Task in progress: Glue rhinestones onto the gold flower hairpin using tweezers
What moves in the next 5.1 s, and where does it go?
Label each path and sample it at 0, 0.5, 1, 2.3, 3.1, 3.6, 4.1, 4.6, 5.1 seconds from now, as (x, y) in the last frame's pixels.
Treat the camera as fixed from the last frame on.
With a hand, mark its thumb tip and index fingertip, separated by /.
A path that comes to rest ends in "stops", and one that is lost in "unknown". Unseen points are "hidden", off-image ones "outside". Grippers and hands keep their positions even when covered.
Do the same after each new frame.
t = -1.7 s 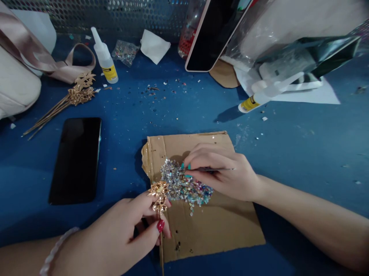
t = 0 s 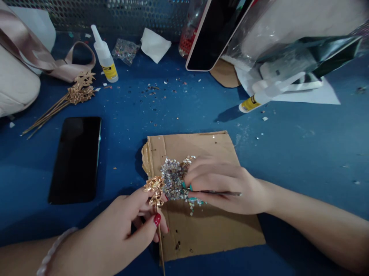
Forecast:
metal tweezers: (212, 192) (215, 195) (211, 193) (212, 194) (224, 206) (226, 196) (221, 201) (222, 208) (225, 207)
left hand: (155, 217)/(169, 209) (156, 219)/(170, 217) (156, 218)/(167, 223) (159, 220)/(166, 226) (159, 220)/(168, 221) (159, 218)/(170, 218) (159, 219)/(170, 218) (158, 219)/(169, 219) (159, 219)/(170, 216)
right hand: (192, 193)/(193, 196) (195, 192)/(196, 199) (189, 193)/(189, 196) (191, 194)/(193, 196) (205, 209)/(206, 212) (204, 201)/(205, 204) (204, 203)/(207, 208) (203, 204)/(207, 214) (203, 201)/(205, 210)

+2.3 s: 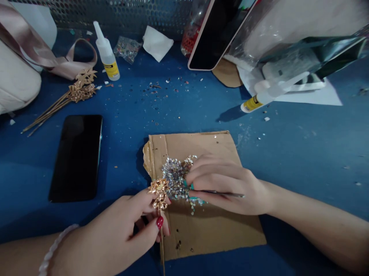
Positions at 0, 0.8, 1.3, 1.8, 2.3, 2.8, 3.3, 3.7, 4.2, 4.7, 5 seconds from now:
metal tweezers: (214, 193) (226, 205) (228, 196) (224, 201) (224, 208) (227, 206) (243, 207) (244, 204) (251, 207) (243, 200) (247, 199)
left hand: (160, 219)/(167, 225) (160, 219)/(169, 220) (160, 217)/(171, 217) (160, 218)/(171, 217) (159, 218)/(170, 218) (161, 218)/(171, 215) (161, 217)/(166, 223) (160, 216)/(166, 226) stops
right hand: (193, 193)/(195, 195) (206, 208)/(208, 211) (206, 200)/(207, 203) (206, 203)/(209, 208) (205, 203)/(209, 213) (205, 201)/(207, 209) (219, 208)/(219, 209) (221, 203)/(222, 206) (228, 205)/(228, 208) (218, 200)/(219, 202) (221, 198)/(220, 200)

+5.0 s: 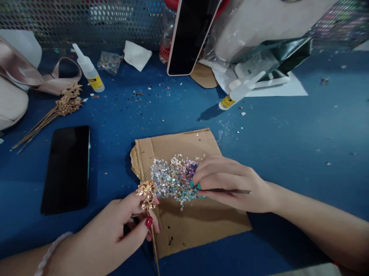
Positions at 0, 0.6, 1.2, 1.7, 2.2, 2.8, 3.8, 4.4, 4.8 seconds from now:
gold flower hairpin: (148, 208) (148, 208) (149, 209) (149, 209) (149, 209) (149, 208) (150, 207) (151, 212) (154, 214)
metal tweezers: (221, 190) (220, 190) (222, 194) (220, 193) (219, 191) (219, 198) (218, 203) (206, 199) (215, 196)
left hand: (148, 218)/(157, 227) (148, 219)/(156, 228) (150, 218)/(157, 223) (148, 217)/(156, 225) (150, 221)/(156, 227) (150, 219)/(159, 223) (151, 221)/(160, 218) (155, 228)/(162, 216) (157, 234)/(167, 215)
right hand: (201, 193)/(200, 194) (200, 191)/(199, 194) (201, 196)/(201, 198) (199, 193)/(200, 197) (200, 195)/(201, 200) (199, 202)/(200, 203) (198, 206)/(197, 208) (192, 204)/(193, 207) (197, 203)/(194, 204)

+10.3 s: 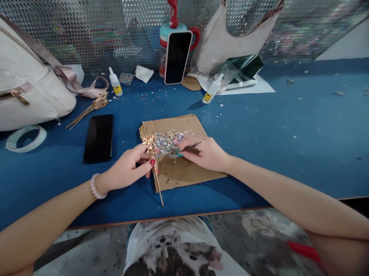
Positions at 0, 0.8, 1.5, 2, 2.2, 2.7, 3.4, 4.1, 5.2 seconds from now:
left hand: (152, 163)/(161, 153) (152, 164)/(160, 154) (152, 164)/(160, 153) (152, 164)/(160, 155) (152, 163)/(160, 155) (152, 163)/(158, 157) (152, 164)/(161, 155) (152, 165)/(157, 159) (153, 165)/(161, 157)
right hand: (181, 151)/(180, 153) (181, 152)/(181, 154) (181, 152)/(181, 155) (182, 155)/(180, 157) (180, 160)/(179, 161) stops

